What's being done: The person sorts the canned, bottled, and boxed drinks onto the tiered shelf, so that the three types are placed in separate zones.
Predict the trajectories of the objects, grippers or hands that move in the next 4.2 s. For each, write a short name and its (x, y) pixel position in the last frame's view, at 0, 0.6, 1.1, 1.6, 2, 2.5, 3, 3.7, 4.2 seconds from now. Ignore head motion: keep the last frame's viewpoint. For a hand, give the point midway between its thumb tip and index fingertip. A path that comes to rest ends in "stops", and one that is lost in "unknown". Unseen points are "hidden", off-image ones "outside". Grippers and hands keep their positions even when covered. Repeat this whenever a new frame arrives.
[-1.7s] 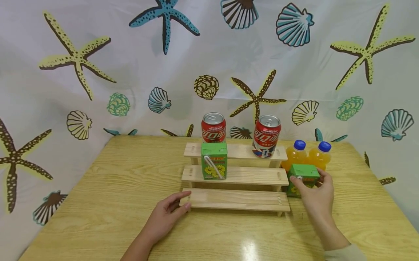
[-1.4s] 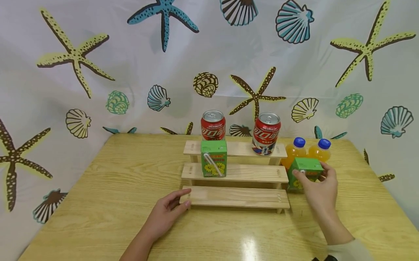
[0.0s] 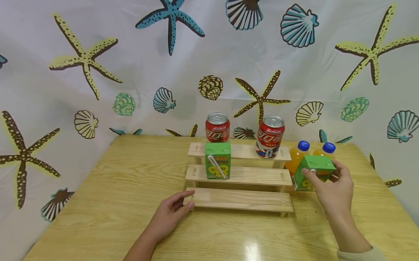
green juice box: (314, 172) (313, 169) (314, 166) (307, 166) (299, 166) (289, 167) (281, 165) (276, 164) (273, 163)
right hand: (296, 160) (295, 158) (296, 155) (289, 154) (281, 155) (274, 155) (266, 154) (260, 152) (257, 152)

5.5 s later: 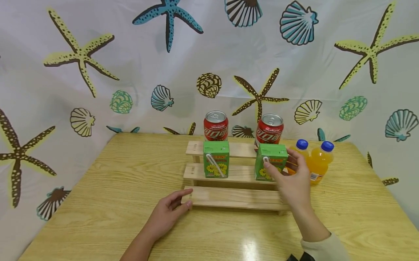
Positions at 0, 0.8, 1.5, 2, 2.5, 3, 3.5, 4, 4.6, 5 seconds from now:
right hand: (258, 152) (262, 154) (264, 155) (270, 153) (276, 152) (283, 150) (290, 149) (297, 146) (303, 143) (305, 144)

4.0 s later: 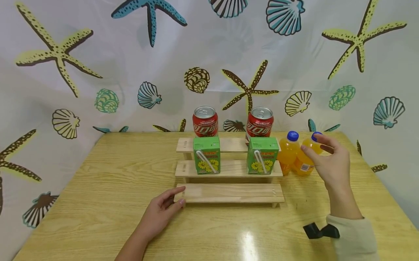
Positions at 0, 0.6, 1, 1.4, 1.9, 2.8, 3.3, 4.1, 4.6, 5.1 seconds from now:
right hand: (288, 139) (294, 136) (295, 136) (296, 138) (296, 139) (292, 142) stops

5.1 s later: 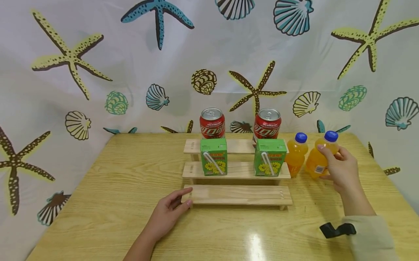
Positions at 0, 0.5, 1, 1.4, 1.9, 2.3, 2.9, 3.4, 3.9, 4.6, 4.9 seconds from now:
orange drink bottle with blue cap: (321, 156) (323, 159) (326, 159) (322, 161) (317, 168) (316, 168) (309, 172) (302, 177) (291, 181) (273, 183) (267, 183)
right hand: (298, 143) (299, 145) (304, 145) (301, 147) (296, 152) (294, 155) (287, 158) (283, 163) (272, 169) (255, 171) (249, 171)

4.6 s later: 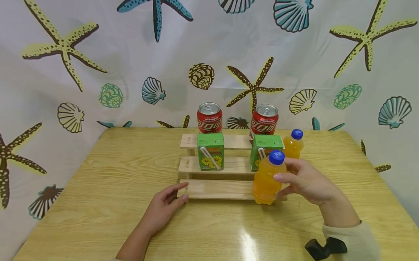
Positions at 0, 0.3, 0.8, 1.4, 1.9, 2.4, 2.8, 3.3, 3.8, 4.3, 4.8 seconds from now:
orange drink bottle with blue cap: (269, 179) (263, 179) (253, 178) (237, 179) (225, 179) (217, 176) (215, 176) (211, 176) stops
right hand: (252, 167) (246, 167) (236, 167) (220, 168) (209, 167) (202, 164) (199, 164) (196, 164) (196, 165) (198, 166) (204, 165)

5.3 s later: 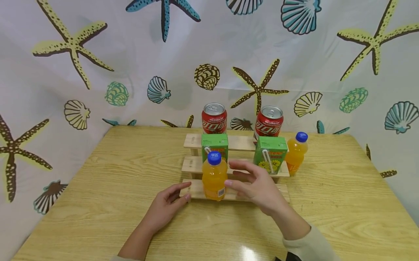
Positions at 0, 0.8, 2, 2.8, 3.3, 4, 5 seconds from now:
right hand: (214, 167) (223, 171) (236, 171) (251, 172) (262, 170) (272, 163) (275, 158)

